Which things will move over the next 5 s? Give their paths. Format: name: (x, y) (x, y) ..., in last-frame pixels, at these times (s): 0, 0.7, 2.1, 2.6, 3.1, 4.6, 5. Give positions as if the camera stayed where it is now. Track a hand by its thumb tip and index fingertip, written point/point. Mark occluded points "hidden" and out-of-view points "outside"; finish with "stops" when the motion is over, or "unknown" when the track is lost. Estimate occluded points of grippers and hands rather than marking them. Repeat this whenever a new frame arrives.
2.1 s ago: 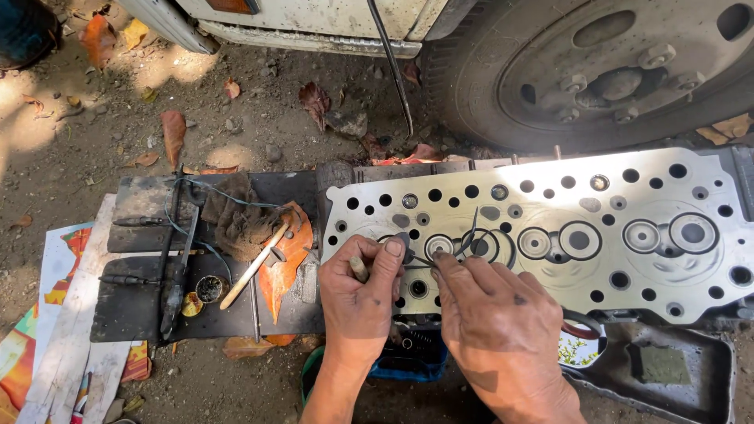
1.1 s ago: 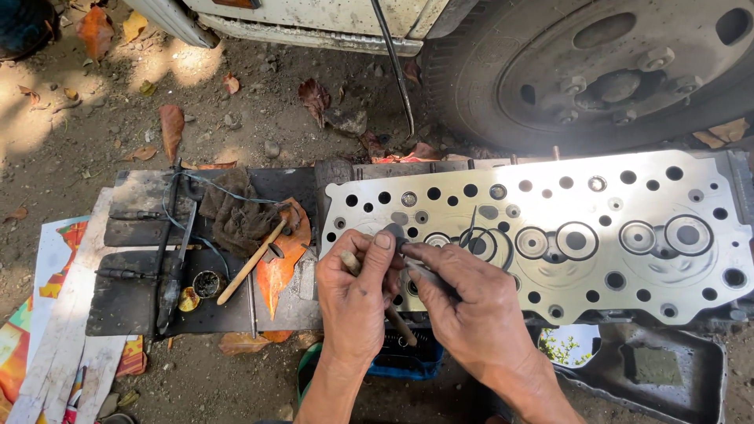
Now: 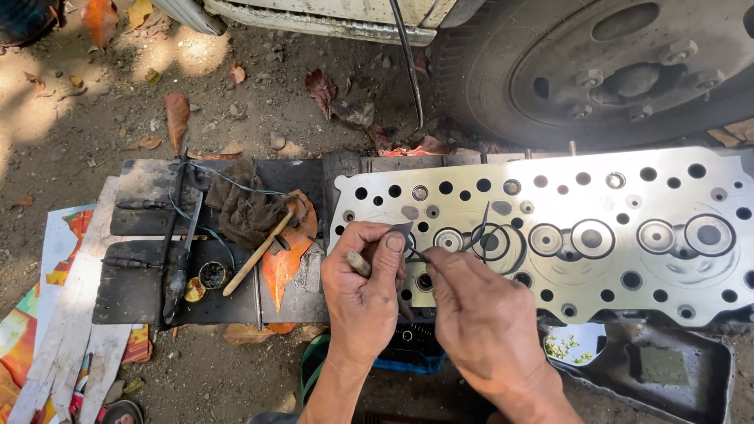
wooden valve-lapping stick with dark rubber piece: (372, 266) (376, 276) (383, 279) (386, 283) (387, 281) (391, 279) (394, 279)
small metal cutting blade with dark handle: (424, 259) (432, 259) (439, 266) (436, 275) (432, 273) (435, 268) (448, 262)
left hand: (401, 240)/(399, 243) (401, 245)/(401, 253) (407, 251)/(408, 253) (411, 258)/(407, 254) (421, 261)/(414, 258) (410, 253)/(409, 248) (425, 255)/(416, 261)
right hand: (436, 271)/(429, 252) (455, 275)/(435, 250) (451, 281)/(438, 262) (448, 288)/(441, 272) (437, 286)/(427, 290) (445, 284)/(433, 292) (475, 276)/(464, 256)

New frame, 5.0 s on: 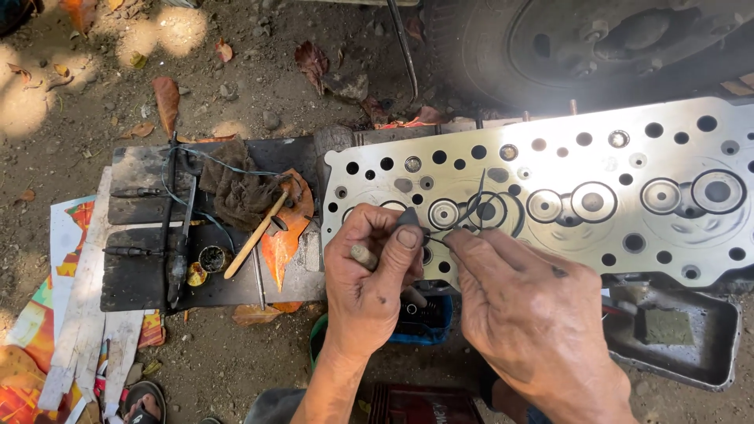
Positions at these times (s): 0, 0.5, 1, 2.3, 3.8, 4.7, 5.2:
wooden valve-lapping stick with dark rubber piece: (382, 261) (377, 262) (358, 260) (383, 253) (387, 251) (391, 250) (397, 255)
small metal cutting blade with dark handle: (438, 240) (427, 254) hidden (441, 253) (464, 256) (449, 251) (442, 264)
left hand: (413, 234)/(405, 241) (409, 238)/(411, 226) (384, 231)/(390, 225) (412, 239)/(411, 245) (411, 251)/(411, 258) (421, 242)/(419, 250) (428, 252)/(426, 250)
right hand: (467, 253)/(455, 233) (435, 273)/(418, 266) (484, 289)/(476, 289) (463, 266)/(450, 247) (485, 271)/(476, 254) (469, 269)/(457, 245) (453, 279)/(436, 266)

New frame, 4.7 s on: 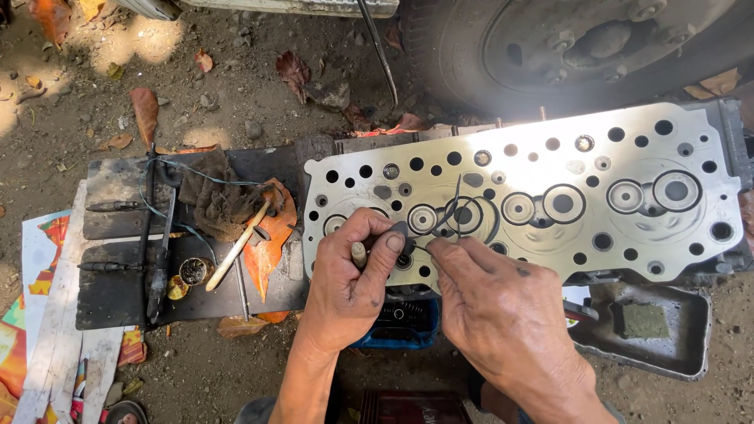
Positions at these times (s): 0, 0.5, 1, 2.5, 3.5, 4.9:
wooden valve-lapping stick with dark rubber piece: (370, 250) (375, 255) (386, 266) (347, 274) (352, 277) hidden
small metal cutting blade with dark handle: (426, 249) (422, 262) hidden hidden hidden (442, 158)
left hand: (400, 241)/(398, 248) (406, 251)/(404, 248) (410, 256)/(400, 265) (375, 268)/(384, 233) (377, 263)/(374, 266) (365, 229)/(356, 222)
right hand: (447, 265)/(435, 242) (433, 276)/(417, 264) (448, 279)/(436, 255) (427, 288)/(415, 258) (436, 291)/(426, 273) (424, 179)/(426, 174)

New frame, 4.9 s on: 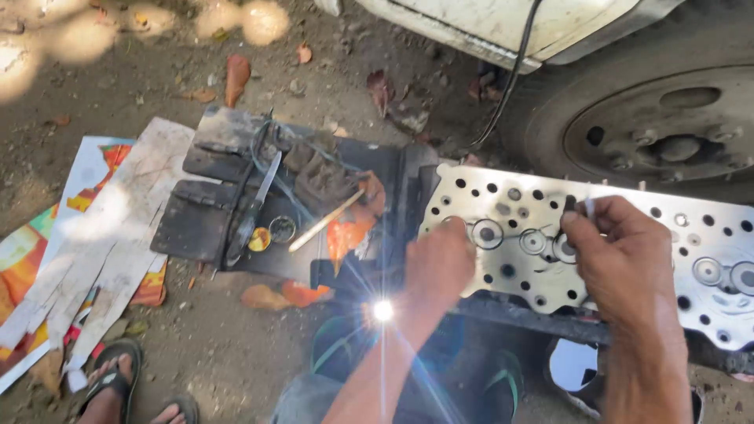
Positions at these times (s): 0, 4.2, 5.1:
wooden valve-lapping stick with dark rubber piece: hidden (300, 191) (354, 206)
small metal cutting blade with dark handle: (589, 210) (383, 194) (383, 194)
left hand: (460, 246)/(452, 236) (291, 153)/(292, 158) (353, 166)/(351, 166)
right hand: (563, 221)/(566, 218) outside (741, 345)/outside

